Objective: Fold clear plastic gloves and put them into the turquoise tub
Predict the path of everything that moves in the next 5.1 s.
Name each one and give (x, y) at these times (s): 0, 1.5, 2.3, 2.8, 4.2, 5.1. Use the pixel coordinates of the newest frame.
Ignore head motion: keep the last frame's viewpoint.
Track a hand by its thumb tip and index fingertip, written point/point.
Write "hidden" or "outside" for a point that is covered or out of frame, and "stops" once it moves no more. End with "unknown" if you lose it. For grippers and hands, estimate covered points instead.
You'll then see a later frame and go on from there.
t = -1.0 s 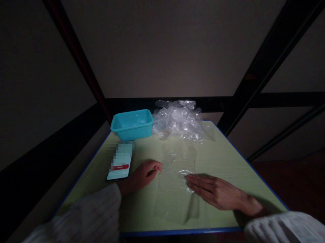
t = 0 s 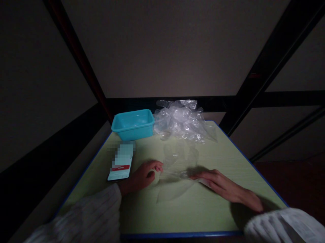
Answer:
clear plastic glove: (179, 174) (179, 174) (181, 165) (182, 163) (180, 159) (180, 163)
left hand: (150, 175)/(162, 171) (150, 175)/(162, 171) (160, 179)/(166, 169) (161, 180)/(166, 167) (162, 171)/(164, 159) (162, 168)/(163, 158)
right hand: (201, 181)/(190, 179) (196, 180)/(182, 177) (195, 167)/(184, 172) (193, 164)/(183, 167) (191, 163)/(192, 152) (195, 173)/(194, 160)

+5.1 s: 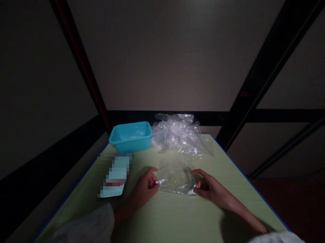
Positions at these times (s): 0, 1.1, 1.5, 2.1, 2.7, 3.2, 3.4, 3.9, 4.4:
left hand: (158, 184)/(159, 172) (163, 209)/(171, 181) (164, 209)/(172, 181) (162, 202)/(171, 184) (173, 174)/(174, 173) (174, 175)/(174, 174) (174, 176)/(174, 174) (173, 176)/(174, 174) (174, 185)/(177, 179)
right hand: (192, 191)/(191, 176) (187, 224)/(176, 187) (186, 224)/(174, 192) (198, 174)/(200, 180) (196, 176)/(196, 179) (188, 179)/(192, 170) (188, 186)/(190, 170) (186, 187)/(185, 171) (186, 187)/(186, 168)

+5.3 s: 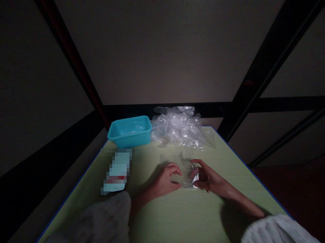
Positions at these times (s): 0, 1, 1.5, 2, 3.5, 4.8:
left hand: (178, 186)/(182, 179) (165, 182)/(173, 175) (153, 192)/(160, 184) (154, 192)/(160, 189) (154, 188)/(158, 191) (158, 186)/(162, 185)
right hand: (194, 185)/(191, 163) (191, 187)/(183, 170) (202, 205)/(188, 184) (201, 208)/(191, 192) (202, 196)/(196, 192) (200, 191)/(196, 191)

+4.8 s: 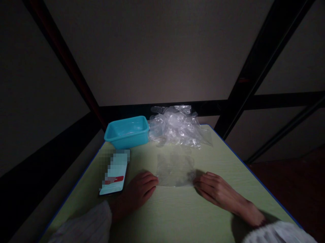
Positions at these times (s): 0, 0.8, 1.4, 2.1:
clear plastic glove: (176, 169) (176, 169) (179, 183) (175, 196)
left hand: (156, 186)/(160, 184) (158, 186)/(160, 184) (152, 189)/(158, 190) (160, 172)/(155, 175)
right hand: (198, 188)/(194, 189) (196, 186)/(193, 188) (206, 191)/(204, 195) (189, 174)/(193, 174)

